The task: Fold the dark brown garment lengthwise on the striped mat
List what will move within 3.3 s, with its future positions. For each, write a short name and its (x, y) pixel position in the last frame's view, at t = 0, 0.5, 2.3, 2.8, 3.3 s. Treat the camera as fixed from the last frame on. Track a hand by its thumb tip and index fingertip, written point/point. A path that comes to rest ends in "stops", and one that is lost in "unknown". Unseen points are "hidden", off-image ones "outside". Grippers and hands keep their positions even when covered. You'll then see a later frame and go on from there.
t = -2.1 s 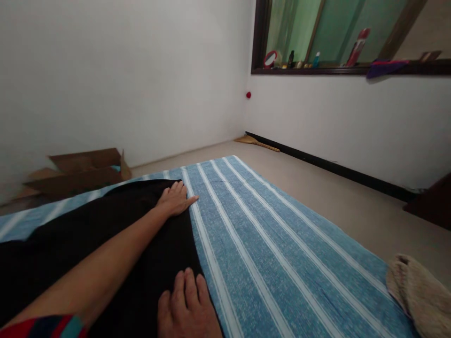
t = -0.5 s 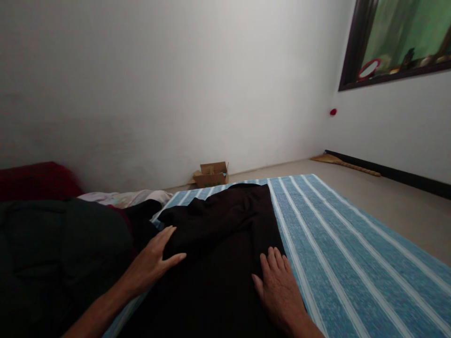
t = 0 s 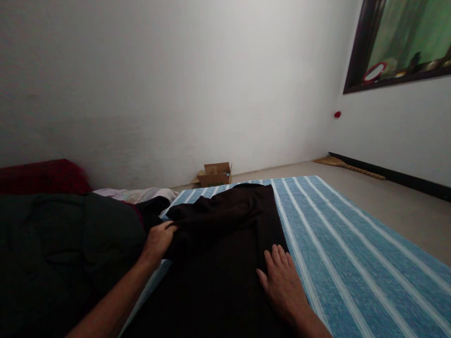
dark brown garment: (224, 255) (222, 262) stops
left hand: (176, 225)/(181, 227) (162, 239)/(160, 244) (163, 230)/(171, 232) (176, 261)/(175, 257) (172, 290)/(152, 261)

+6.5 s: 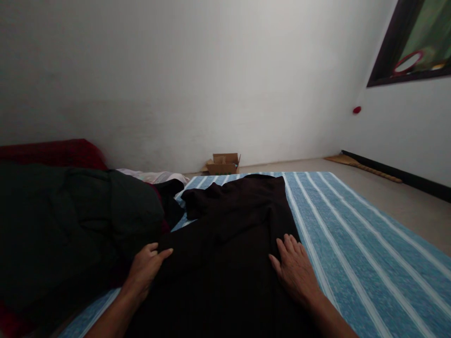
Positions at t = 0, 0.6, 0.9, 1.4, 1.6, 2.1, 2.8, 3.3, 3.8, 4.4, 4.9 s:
dark brown garment: (231, 250) (235, 258) (228, 240) (232, 240) (233, 241) (234, 246) (234, 240) (234, 236) stops
left hand: (172, 247)/(163, 245) (242, 232)/(245, 231) (266, 218)/(269, 211) (267, 221)/(268, 210) (267, 222)/(269, 211) (267, 220)/(271, 216) (266, 219)/(269, 212) (264, 219)/(269, 211) (268, 219)/(273, 219) (268, 226)/(275, 218) (268, 226)/(273, 227)

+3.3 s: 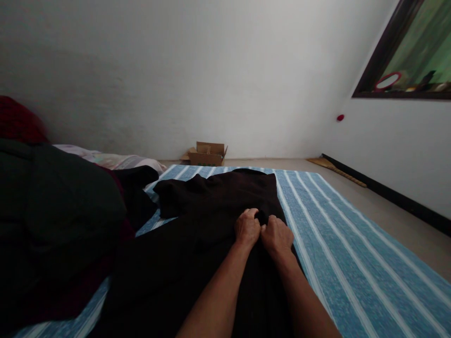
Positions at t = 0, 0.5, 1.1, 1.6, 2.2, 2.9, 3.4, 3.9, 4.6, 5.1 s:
dark brown garment: (218, 240) (218, 241) (218, 240) (216, 238) (217, 237) (213, 248) (210, 250) (225, 247) (214, 241) (208, 238)
left hand: (255, 221)/(260, 212) (260, 220)/(264, 220) (259, 229)/(266, 220) (258, 229)/(263, 229) (257, 224)/(263, 224) (136, 249)/(127, 248) (139, 246)/(125, 243) (245, 278)/(235, 257) unknown
right hand: (267, 224)/(269, 225) (271, 222)/(270, 221) (269, 217)/(266, 221) (266, 220)/(264, 214) (264, 223)/(260, 216) (263, 224)/(259, 215) (261, 225)/(258, 216) (261, 225)/(258, 219) (265, 222)/(260, 218) (267, 220)/(262, 215)

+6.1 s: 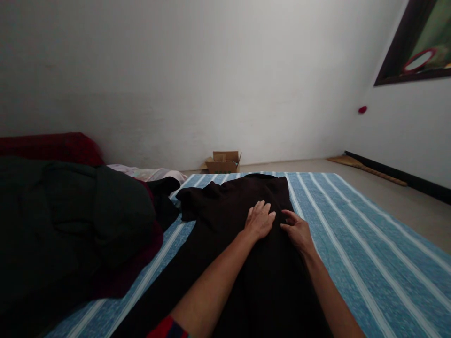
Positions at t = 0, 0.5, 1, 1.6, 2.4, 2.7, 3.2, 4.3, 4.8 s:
dark brown garment: (225, 237) (248, 243) (250, 241) (240, 240) (240, 258) (227, 266) stops
left hand: (275, 212)/(271, 205) (271, 196)/(278, 193) (270, 191)/(273, 193) (271, 194)/(275, 192) (281, 221)/(278, 208) (280, 232)/(276, 216) (286, 259)/(282, 237) (294, 320)/(289, 284) (284, 337)/(284, 299)
right hand: (282, 224)/(281, 211) (280, 224)/(279, 212) (281, 223)/(277, 213) (284, 224)/(280, 217) (284, 240)/(282, 226) (293, 253)/(290, 233) (292, 289)/(282, 269) outside/(284, 328) outside/(284, 331)

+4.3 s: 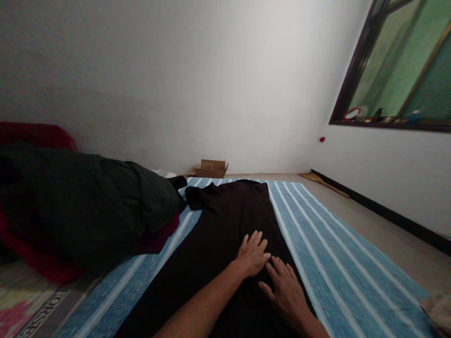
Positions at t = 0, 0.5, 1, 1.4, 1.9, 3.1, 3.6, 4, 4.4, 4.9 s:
left hand: (270, 255)/(267, 242) (265, 261)/(265, 249) (260, 277)/(259, 259) (256, 291)/(256, 270) (257, 297)/(257, 274) (257, 300)/(258, 274) (259, 297)/(258, 272) (260, 290)/(258, 267) (262, 292)/(259, 266) (267, 300)/(267, 274)
right hand: (262, 283)/(264, 264) (261, 284)/(264, 266) (260, 285)/(265, 266) (261, 286)/(265, 266) (261, 286)/(265, 268) (262, 285)/(266, 265) (264, 290)/(268, 269) outside/(264, 303) outside/(257, 318) outside/(254, 331)

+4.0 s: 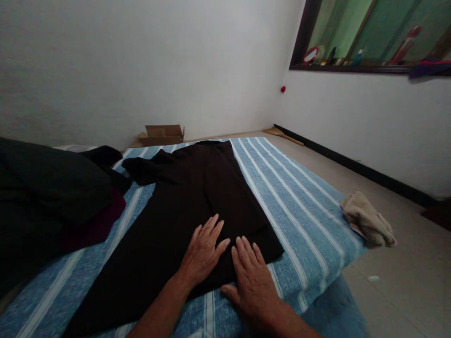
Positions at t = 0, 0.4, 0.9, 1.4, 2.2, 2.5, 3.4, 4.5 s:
left hand: (227, 240)/(224, 222) (228, 240)/(224, 221) (233, 244)/(232, 225) (235, 246)/(233, 225) (234, 249)/(232, 227) (235, 252)/(232, 228) (230, 257)/(231, 230) (210, 231)/(213, 212)
right hand: (223, 285)/(231, 248) (221, 303)/(224, 262) (222, 305)/(223, 271) (242, 294)/(230, 282) (251, 275)/(240, 263) (251, 274)/(242, 261) (245, 261)/(238, 253) (219, 216)/(217, 217)

